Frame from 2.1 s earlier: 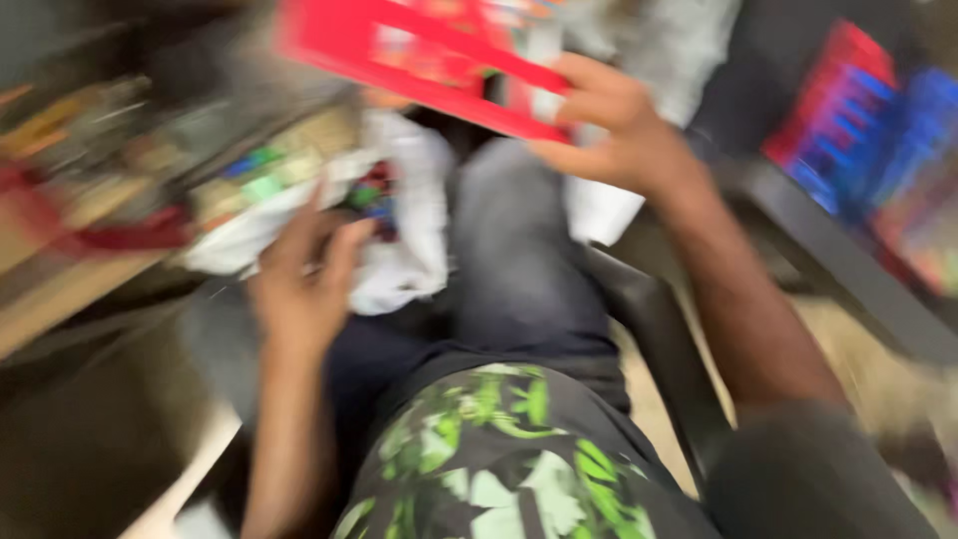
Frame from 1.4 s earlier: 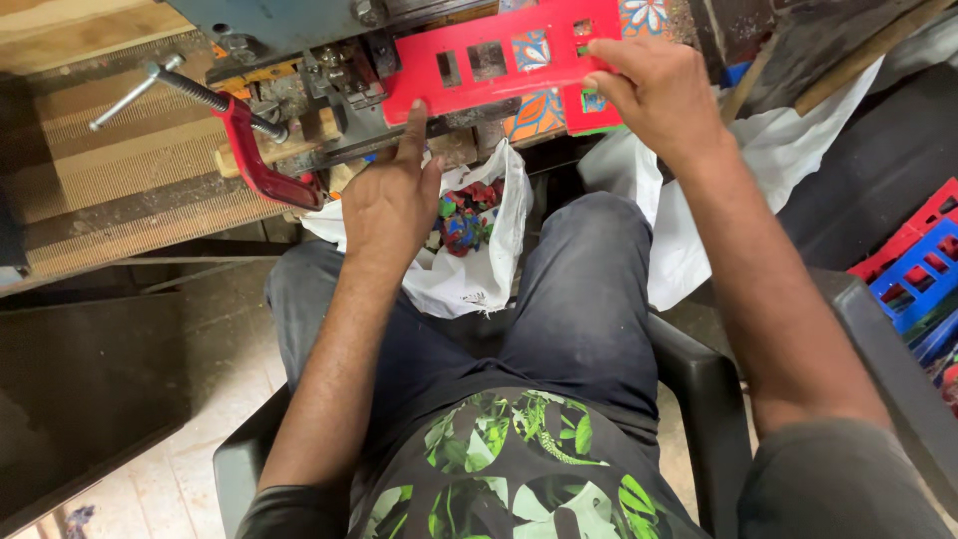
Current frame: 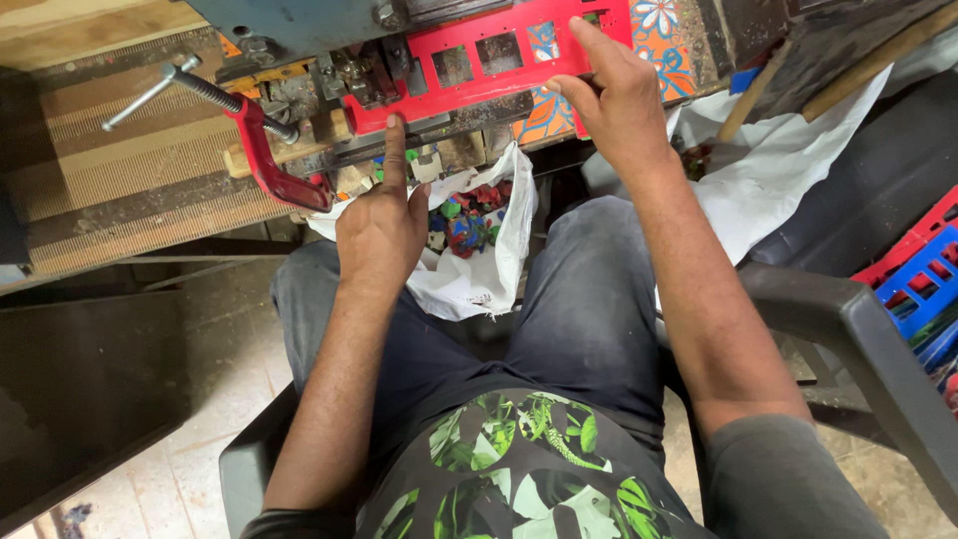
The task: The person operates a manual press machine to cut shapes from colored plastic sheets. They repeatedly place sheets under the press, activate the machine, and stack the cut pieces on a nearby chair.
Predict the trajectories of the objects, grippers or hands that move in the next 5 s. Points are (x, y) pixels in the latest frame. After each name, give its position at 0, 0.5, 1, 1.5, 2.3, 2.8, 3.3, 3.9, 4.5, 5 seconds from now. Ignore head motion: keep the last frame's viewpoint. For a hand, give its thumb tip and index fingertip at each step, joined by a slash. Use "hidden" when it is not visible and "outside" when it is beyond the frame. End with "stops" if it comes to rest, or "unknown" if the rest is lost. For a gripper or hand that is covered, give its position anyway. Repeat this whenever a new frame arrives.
red plastic sheet with cutouts: (486, 61) (481, 61) (478, 64) (478, 64) (600, 110) outside outside outside hidden hidden
red plastic sheet with cutouts: (584, 120) (584, 120) (584, 120) (584, 120) (584, 120) (584, 120) (584, 120) (584, 120) (597, 36) (573, 151)
left hand: (424, 192)/(383, 117) (425, 192)/(383, 116) (424, 192)/(380, 118) (424, 188)/(381, 113) (386, 170)/(372, 163) (430, 195)/(419, 170) (431, 212)/(422, 182) (417, 255)/(414, 226) (443, 269)/(439, 239) (547, 145)/(558, 145)
right hand: (550, 84)/(577, 24) (543, 91)/(545, 50) (544, 102)/(544, 57) (547, 99)/(546, 57) (671, 165)/(681, 131) outside outside outside (564, 99)/(612, 66) (635, 223)/(651, 184)

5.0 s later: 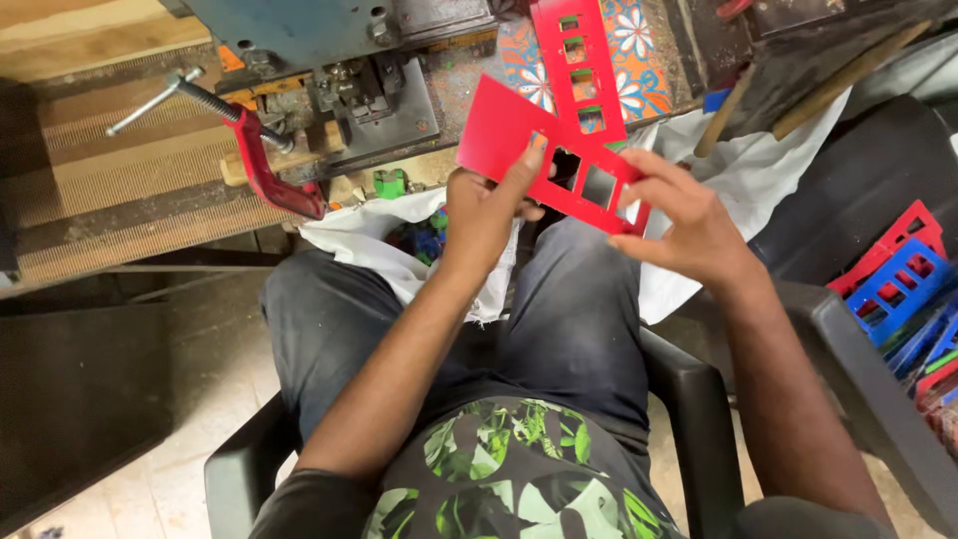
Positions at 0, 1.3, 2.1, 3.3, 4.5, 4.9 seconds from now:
red plastic sheet with cutouts: (554, 159) (516, 92) (507, 91) (497, 80) (473, 84) (464, 83)
white sack of colorful plastic scraps: (412, 247) (435, 249) (441, 252) (446, 266) stops
left hand: (531, 155)/(542, 156) (465, 351)/(472, 304) (476, 354)/(483, 290) (429, 300)/(414, 295) (455, 273)/(451, 257) (396, 165)/(414, 172)
right hand: (617, 231)/(631, 194) (605, 106)/(609, 80) (595, 112)/(600, 82) (590, 98)/(595, 69) (531, 107)/(538, 69) (534, 103)/(541, 63)

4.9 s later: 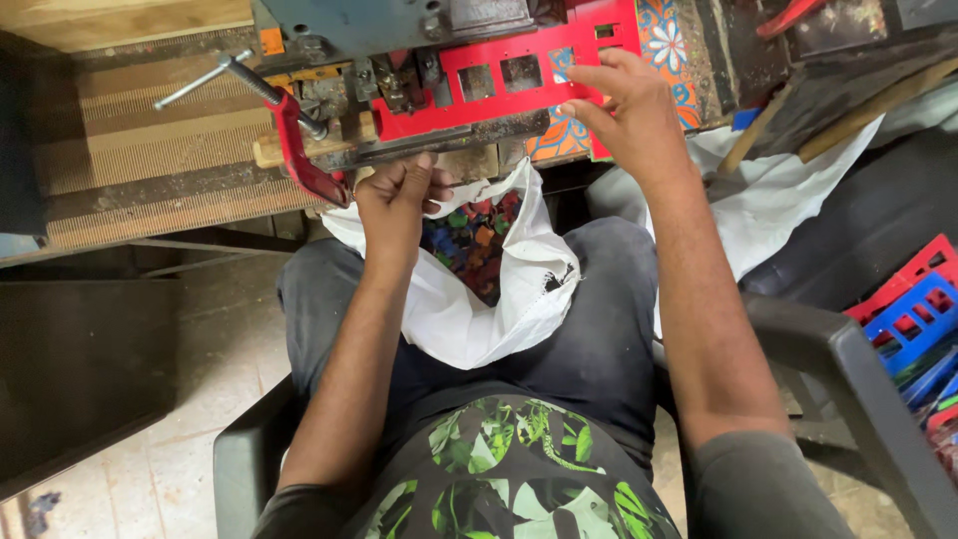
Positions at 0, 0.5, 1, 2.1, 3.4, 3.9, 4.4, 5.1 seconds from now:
red plastic sheet with cutouts: (501, 82) (493, 83) (494, 82) (816, 317) outside outside hidden hidden
red plastic sheet with cutouts: (605, 37) (605, 37) (605, 37) (605, 37) (605, 37) (605, 37) (605, 69) (561, 140)
left hand: (424, 159)/(440, 167) (416, 142)/(438, 158) (407, 135)/(429, 153) (673, 248)/(685, 254) (585, 232)/(592, 222) (528, 273)/(539, 253) (473, 266)/(479, 246) (487, 155)/(507, 170)
right hand: (565, 107)/(576, 68) (569, 106)/(575, 70) (567, 108)/(571, 73) (764, 379)/(810, 378) outside (776, 236)/(830, 228) (575, 149)/(631, 109) (650, 203)/(662, 166)

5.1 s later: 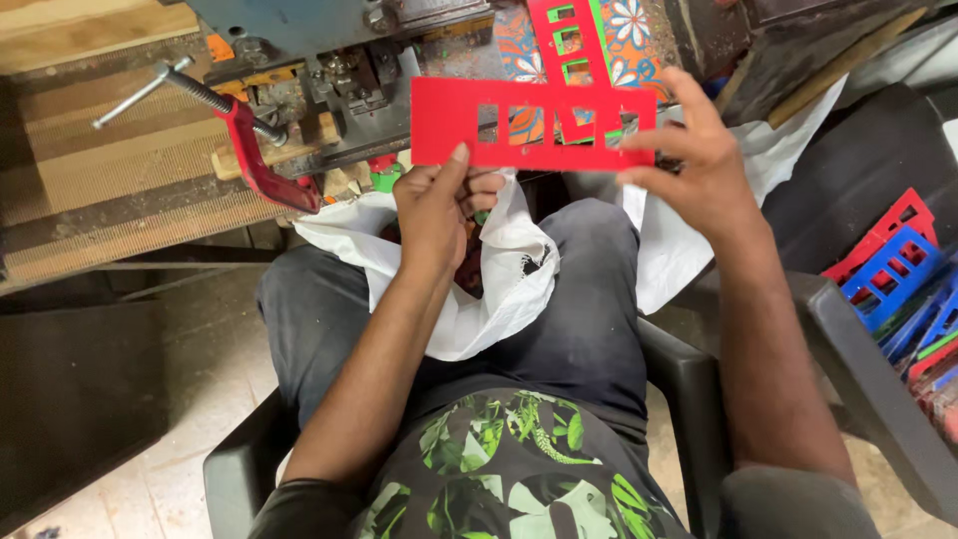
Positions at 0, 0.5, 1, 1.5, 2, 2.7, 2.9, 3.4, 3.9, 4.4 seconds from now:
red plastic sheet with cutouts: (531, 124) (509, 63) (508, 63) (504, 62) (500, 62) (470, 71) (471, 70) (469, 70) stops
left hand: (459, 145)/(481, 160) (444, 163)/(421, 108) (450, 184)/(419, 111) (453, 185)/(421, 109) (441, 187)/(414, 111) (398, 194)/(366, 124) stops
right hand: (626, 182)/(635, 143) (583, 83)/(602, 37) (580, 78)/(597, 31) (582, 76)/(603, 31) (579, 76)/(601, 35) (526, 87)/(550, 57) (527, 89)/(554, 51) (528, 88)/(551, 52) (520, 101)/(536, 46) (525, 104)/(524, 70)

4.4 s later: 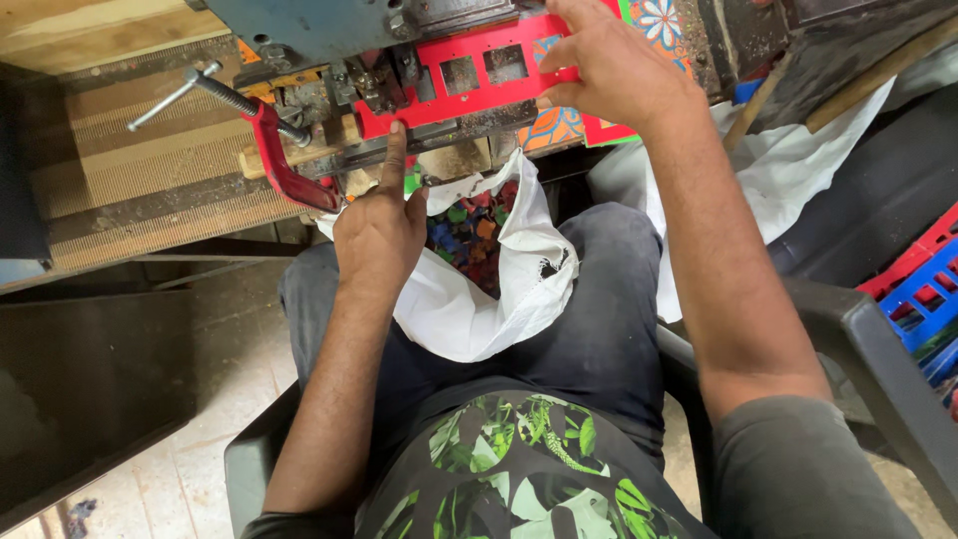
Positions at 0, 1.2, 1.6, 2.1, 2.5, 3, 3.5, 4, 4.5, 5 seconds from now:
red plastic sheet with cutouts: (486, 70) (831, 190) outside outside stops
red plastic sheet with cutouts: (606, 127) (606, 127) (606, 127) (606, 127) (593, 50) (601, 69) (519, 81) (476, 72) stops
left hand: (420, 195)/(389, 123) (397, 235)/(393, 221) (398, 229)/(391, 216) (408, 241)/(408, 226) (425, 257)/(422, 237) (456, 234)/(446, 188) (440, 176)/(435, 110) (404, 184)/(386, 116) (411, 189)/(380, 118) (410, 188)/(381, 117)
right hand: (549, 106)/(549, 71) (816, 296)/(848, 272) outside (893, 249)/(924, 248) (560, 131)/(615, 87) (642, 170)/(666, 125) (594, 122)/(604, 91) (539, 95)/(572, 45) stops

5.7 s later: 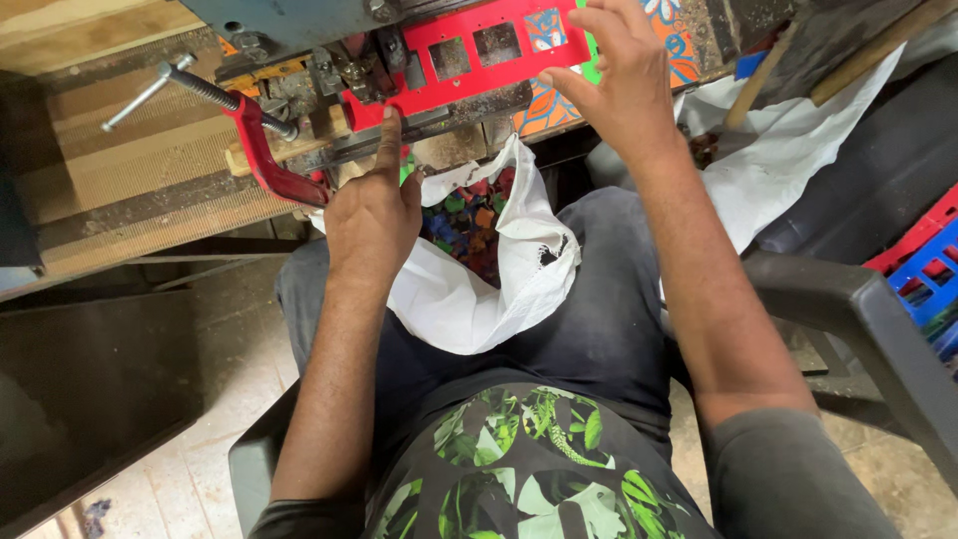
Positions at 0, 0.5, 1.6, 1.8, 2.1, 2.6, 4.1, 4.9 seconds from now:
red plastic sheet with cutouts: (476, 55) (477, 56) (660, 131) outside outside hidden hidden hidden
green plastic sheet with cutouts: (594, 63) (594, 63) (594, 63) (594, 63) (594, 63) (594, 63) (512, 35) (467, 51)
left hand: (415, 180)/(385, 110) (413, 181)/(383, 107) (431, 230)/(434, 201) (461, 238)/(465, 213) (481, 251)/(485, 226) (472, 265)/(477, 239) (436, 168)/(418, 100) (397, 183)/(354, 114)
right hand: (549, 79)/(575, 16) (545, 94)/(548, 53) (740, 218)/(765, 188) outside outside (741, 161)/(805, 134) (589, 59)/(601, 9) (529, 71)/(559, 33)

